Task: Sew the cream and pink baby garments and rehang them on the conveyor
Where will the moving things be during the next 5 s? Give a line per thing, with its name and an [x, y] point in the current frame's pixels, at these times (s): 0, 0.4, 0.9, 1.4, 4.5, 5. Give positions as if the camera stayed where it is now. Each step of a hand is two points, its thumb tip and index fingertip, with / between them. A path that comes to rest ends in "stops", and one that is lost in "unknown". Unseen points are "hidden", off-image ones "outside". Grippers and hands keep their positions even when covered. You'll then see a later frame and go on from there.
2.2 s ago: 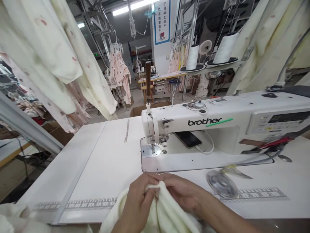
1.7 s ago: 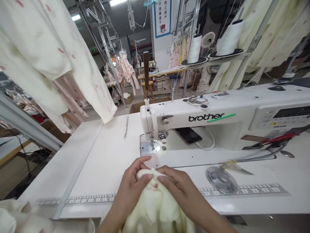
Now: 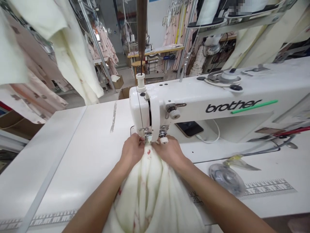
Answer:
left hand: [141, 141]/[144, 144] [140, 140]/[143, 141] [141, 138]/[143, 137] [141, 138]/[142, 138] unknown

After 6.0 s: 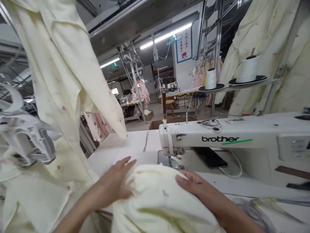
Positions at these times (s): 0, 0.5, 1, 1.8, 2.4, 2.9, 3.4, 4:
cream baby garment with pink print: [157, 202] [179, 218] [176, 220] [170, 214] [173, 213] [175, 214] [175, 212] [174, 216]
left hand: [134, 186]/[137, 156] [170, 187]/[172, 185] [164, 187]/[172, 190] [168, 179]/[170, 176] [168, 165]/[170, 166] [168, 163]/[170, 164] [167, 162]/[168, 163] [167, 159]/[169, 159]
right hand: [175, 176]/[162, 174] [181, 184]/[173, 179] [168, 183]/[173, 189] [174, 181]/[167, 182] [178, 168]/[177, 169] [181, 166]/[180, 168] [182, 167]/[180, 167] [180, 164]/[179, 166]

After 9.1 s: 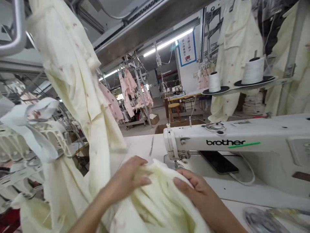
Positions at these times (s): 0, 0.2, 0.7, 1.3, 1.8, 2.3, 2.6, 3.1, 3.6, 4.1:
cream baby garment with pink print: [157, 202] [175, 215] [184, 226] [185, 230] [179, 226] [180, 220] [183, 227] [186, 227] [185, 219] [187, 225]
left hand: [149, 176]/[148, 165] [171, 181]/[172, 184] [176, 187]/[176, 190] [170, 191]/[178, 194] [170, 180]/[169, 173] [178, 171]/[175, 172] [174, 171]/[176, 172] [174, 167]/[176, 168] [174, 166]/[175, 167] [173, 164]/[175, 162]
right hand: [174, 177]/[170, 184] [187, 189]/[181, 197] [180, 185]/[177, 185] [175, 190]/[176, 193] [178, 186]/[176, 189] [181, 171]/[183, 175] [185, 172]/[184, 174] [188, 170]/[186, 173] [188, 171]/[186, 173] [187, 168]/[185, 172]

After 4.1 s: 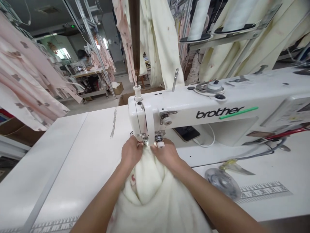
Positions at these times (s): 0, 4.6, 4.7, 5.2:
left hand: [140, 143]/[142, 139] outside/[46, 224] outside/[58, 227] [138, 196]/[138, 192]
right hand: [155, 144]/[153, 148] [142, 215]/[139, 199] [145, 213]/[140, 192] [170, 203]/[164, 204]

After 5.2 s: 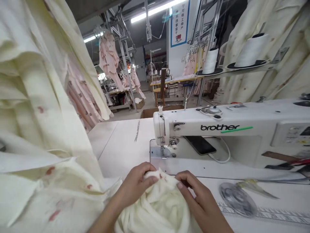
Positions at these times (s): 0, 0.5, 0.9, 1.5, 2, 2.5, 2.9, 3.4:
cream baby garment with pink print: [154, 206] [176, 208] [179, 214] [169, 201] [166, 194] [165, 193] [165, 190] [166, 195]
left hand: [157, 174]/[157, 175] [168, 177]/[173, 178] [169, 183]/[177, 186] [161, 168]/[161, 161] [165, 159]/[161, 160] [159, 151]/[160, 152] stops
right hand: [179, 180]/[175, 183] [176, 174]/[170, 174] [174, 176]/[178, 184] [170, 172]/[168, 177] [167, 157]/[169, 163] [168, 153]/[170, 158] [169, 152]/[171, 157] [169, 151]/[171, 155]

